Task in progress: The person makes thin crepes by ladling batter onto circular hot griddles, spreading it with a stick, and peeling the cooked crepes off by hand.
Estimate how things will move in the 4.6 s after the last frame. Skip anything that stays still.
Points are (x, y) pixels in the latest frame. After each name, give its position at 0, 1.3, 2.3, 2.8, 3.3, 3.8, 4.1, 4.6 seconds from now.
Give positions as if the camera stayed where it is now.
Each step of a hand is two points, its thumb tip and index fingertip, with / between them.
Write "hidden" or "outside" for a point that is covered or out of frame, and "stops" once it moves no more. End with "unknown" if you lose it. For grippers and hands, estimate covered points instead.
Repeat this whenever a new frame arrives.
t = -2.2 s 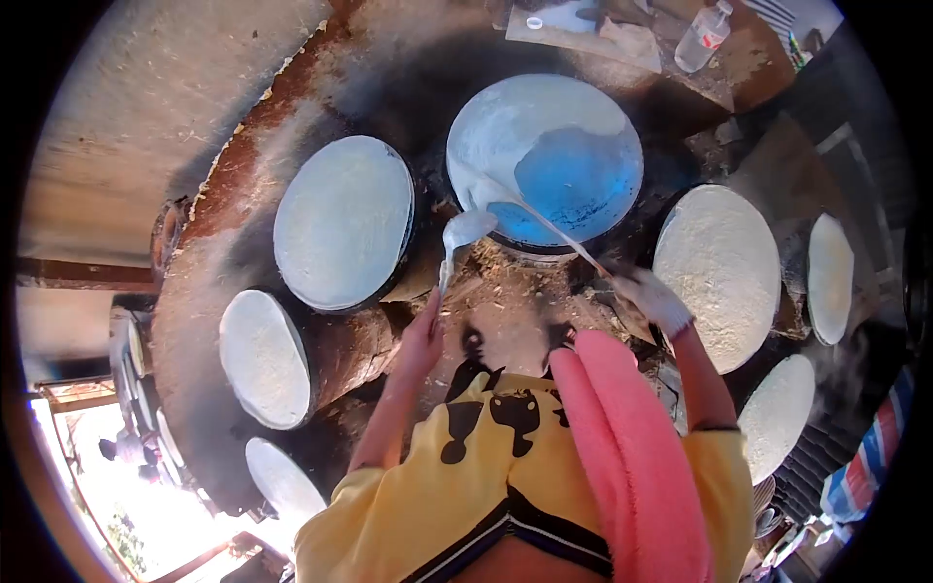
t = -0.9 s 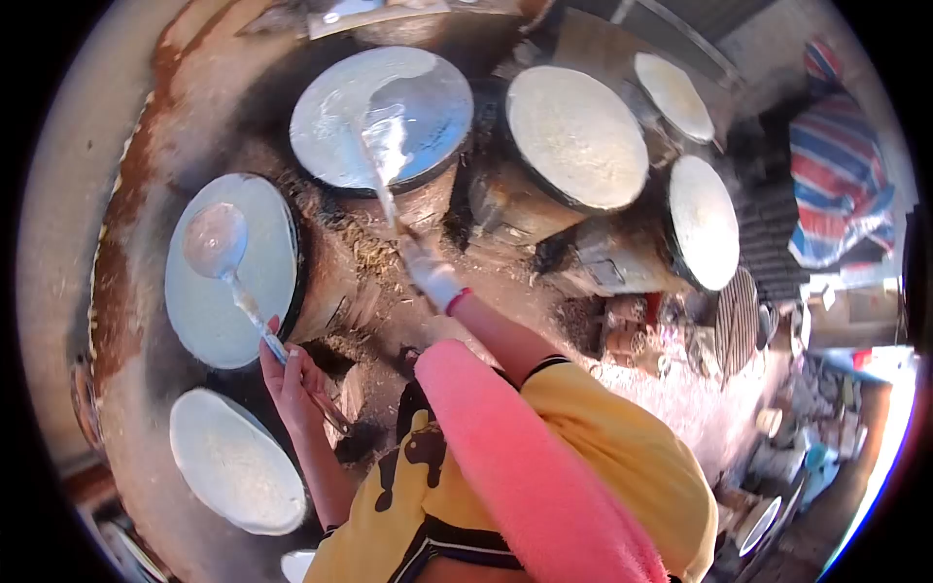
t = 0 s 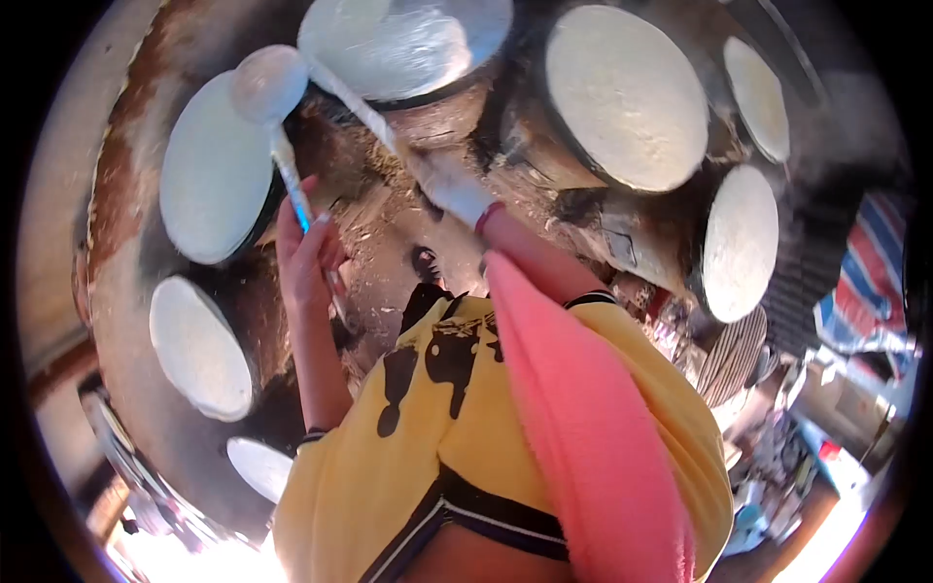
metal ladle: (289, 172) (338, 66) (270, 147) (252, 174) (319, 77) (325, 85) (321, 85) (216, 188)
long spreading spatula with wooden handle: (376, 124) outside (457, 20) (429, 40) (444, 22) (450, 77) (402, 95) (389, 100)
left hand: (326, 214)/(311, 180) (346, 109)/(354, 87) (288, 185)/(293, 153) (269, 208)/(275, 172) (328, 83)/(338, 72) (339, 103)/(338, 108) (328, 97)/(337, 99) (224, 197)/(237, 181)
right hand: (430, 144)/(430, 162) (512, 41)/(520, 32) (472, 67)/(481, 45) (462, 92)/(461, 61) (469, 61)/(462, 45) (450, 114)/(449, 92) (425, 123)/(425, 109) (403, 134)/(397, 104)

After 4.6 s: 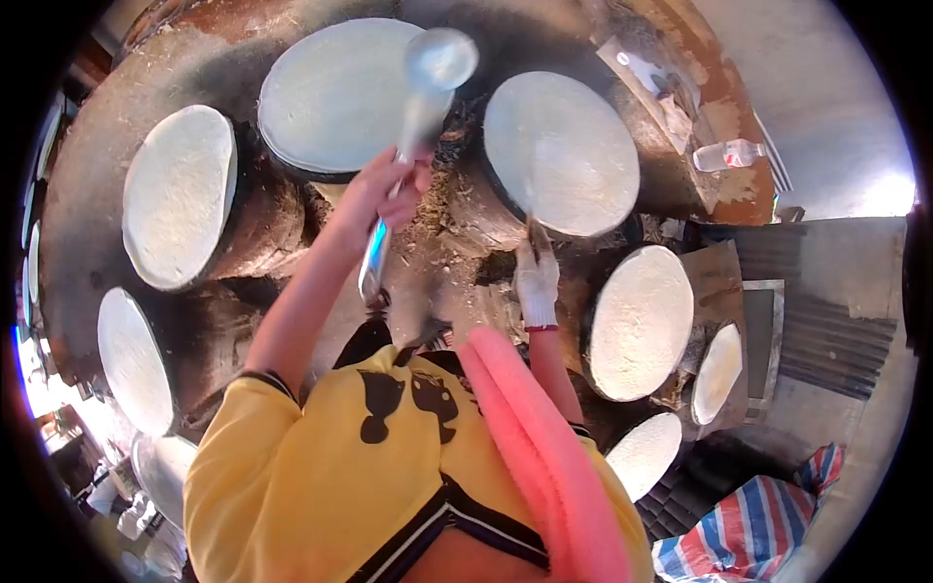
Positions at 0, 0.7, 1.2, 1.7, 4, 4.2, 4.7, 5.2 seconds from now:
metal ladle: (411, 143) (190, 253) (176, 491) (165, 524) (215, 533) (219, 535) (205, 528) (213, 529)
long spreading spatula with wooden handle: (532, 211) (228, 295) (221, 480) (195, 525) (212, 501) (219, 508) (208, 503) (218, 506)
left hand: (411, 157)/(428, 159) (242, 294)/(245, 272) (220, 479)/(211, 459) (190, 525)/(186, 514) unknown
right hand: (518, 241)/(532, 218) (467, 112)/(474, 100) (459, 263)/(465, 254) (230, 179)/(256, 178) (228, 507)/(232, 506) (232, 511)/(237, 510) (225, 513)/(228, 510) (239, 517)/(242, 514)

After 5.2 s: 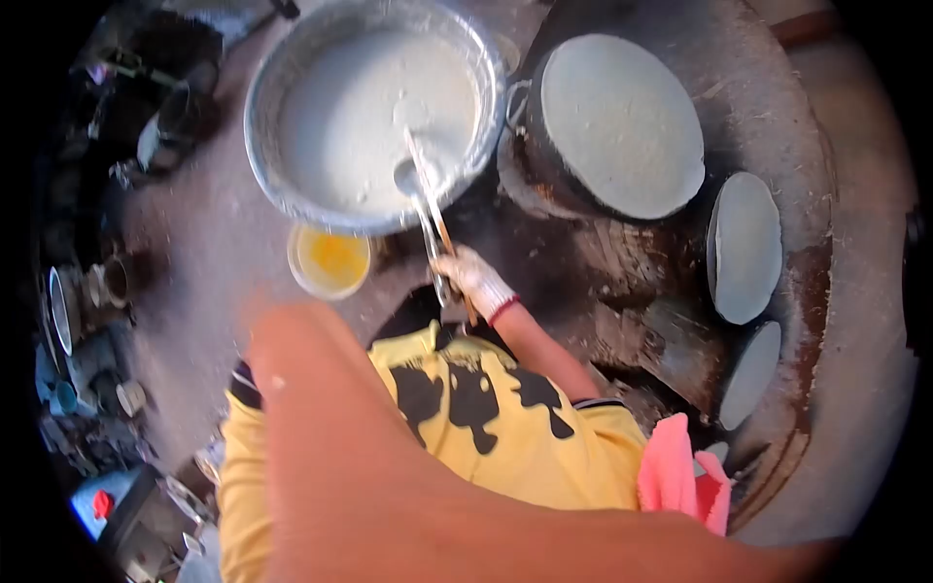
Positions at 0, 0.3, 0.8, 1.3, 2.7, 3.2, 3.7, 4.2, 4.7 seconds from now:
metal ladle: (427, 230) (428, 225) (437, 218) (442, 210) (417, 210) (480, 186) stops
long spreading spatula with wooden handle: (436, 219) (433, 212) (443, 209) (442, 199) (586, 182) (740, 224) (726, 163) (775, 271) (772, 340)
thin round crepe: (745, 246) (745, 246) (745, 246) (745, 246) (745, 246) (745, 246) (746, 247) (788, 332) (759, 393)
left hand: outside/(601, 566) outside/(630, 550) (486, 498)/(517, 483) (478, 465)/(489, 493) (436, 231)/(431, 223) (740, 248)/(736, 258) (713, 192)/(697, 184) (789, 277)/(786, 275) (756, 358)/(750, 357)
right hand: (434, 272)/(435, 275) (437, 271)/(436, 272) (436, 258)/(437, 260) (437, 250)/(437, 257) (581, 254)/(594, 227) (760, 310)/(777, 313) (779, 307)/(786, 309) (799, 395)/(797, 392) (740, 434)/(751, 435)

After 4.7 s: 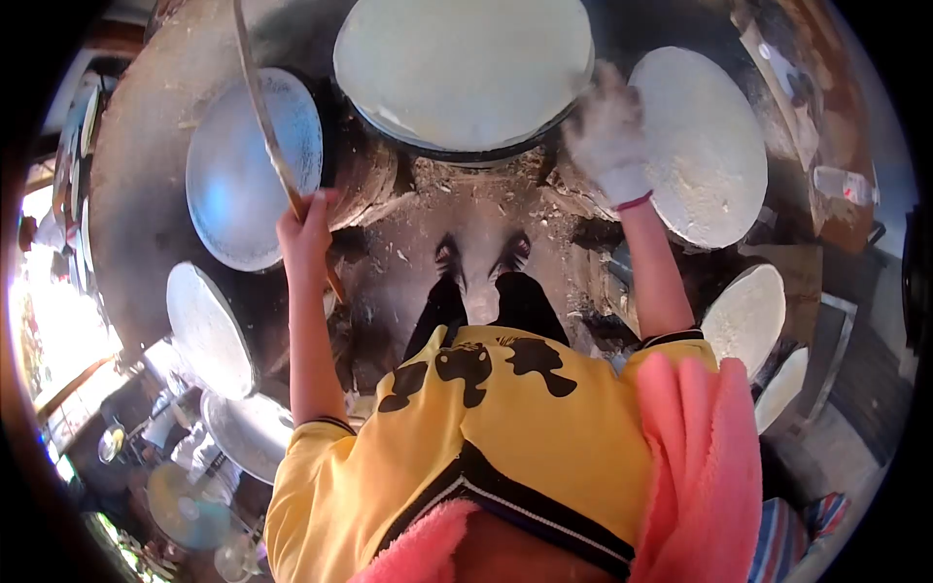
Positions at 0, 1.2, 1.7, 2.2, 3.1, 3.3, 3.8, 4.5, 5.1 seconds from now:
metal ladle: (281, 425) (281, 425) hidden hidden hidden hidden hidden hidden (302, 461)
long spreading spatula with wooden handle: (284, 172) (221, 280) (506, 279) (707, 279) hidden hidden hidden (274, 497) (242, 448)
thin round crepe: (464, 66) (441, 9) (786, 288) (829, 406) (734, 340) stops
thin round crepe: hidden (451, 29) (773, 285) (825, 405) hidden hidden hidden hidden hidden
left hand: (326, 188)/(335, 190) (260, 274)/(271, 255) unknown
right hand: (576, 96)/(588, 59) (519, 50)/(521, 42) unknown

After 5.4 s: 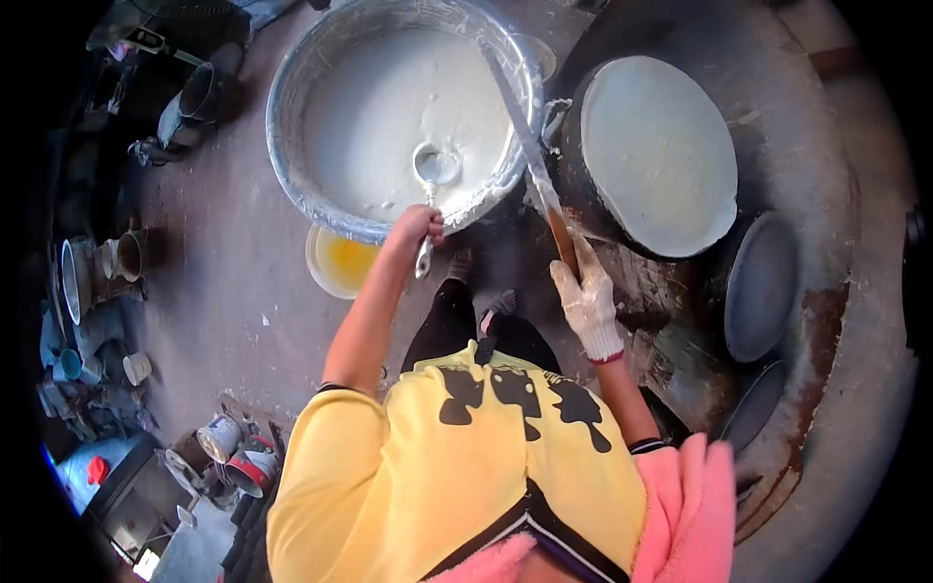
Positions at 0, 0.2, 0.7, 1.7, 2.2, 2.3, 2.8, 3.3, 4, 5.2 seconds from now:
metal ladle: (432, 197) (424, 189) (413, 215) (327, 114) (553, 101) (734, 227) (786, 342) (805, 304) (834, 300) (816, 289)
long spreading spatula with wooden handle: (542, 182) (564, 217) (523, 238) (500, 266) (681, 274) (733, 352) (751, 385) (769, 359) (784, 325) (795, 331)
left hand: (428, 219)/(435, 221) (439, 202)/(438, 207) (388, 222)/(404, 223) (305, 108)/(333, 119) (513, 166)/(528, 173) (694, 263)/(699, 262) (773, 344)/(770, 339) (788, 298)/(791, 293) (826, 309)/(824, 309) (812, 293)/(806, 295)
right hand: (560, 264)/(577, 232) (561, 250)/(579, 214) (536, 315)/(543, 280) (515, 325)/(499, 316) (633, 347)/(644, 333) (697, 398)/(696, 380) (722, 410)/(719, 398) (748, 373)/(749, 369) (764, 339)/(755, 339) (779, 360)/(770, 358)

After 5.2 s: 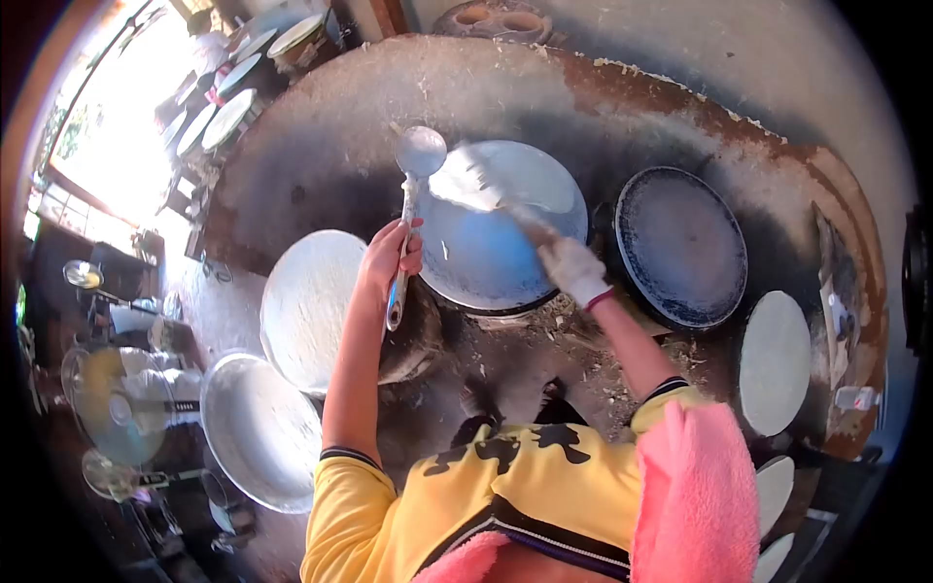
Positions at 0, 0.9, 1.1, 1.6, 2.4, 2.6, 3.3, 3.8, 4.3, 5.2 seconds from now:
metal ladle: (410, 207) (410, 187) (405, 245) (434, 343) (273, 424) (268, 441) (330, 373) (357, 380) (392, 393) (484, 346)
long spreading spatula with wooden handle: (513, 208) (469, 224) (489, 230) (518, 259) (418, 329) (454, 369) (484, 323) (533, 308) (554, 299) (582, 254)
left hand: (406, 220)/(421, 221) (410, 214)/(415, 215) (408, 286)/(394, 264) (437, 388)/(425, 365) (302, 467)/(297, 450) (297, 485)/(293, 469) (346, 425)/(349, 406) (384, 436)/(384, 413) (423, 431)/(418, 414) (495, 386)/(499, 368)
right hand: (539, 248)/(549, 252) (501, 260)/(507, 257) (514, 275)/(511, 258) (534, 304)/(533, 280) (414, 358)/(415, 356) (448, 392)/(432, 401) (480, 365)/(475, 383) (523, 340)/(514, 368) (576, 349)/(568, 365) (611, 299)/(608, 305)

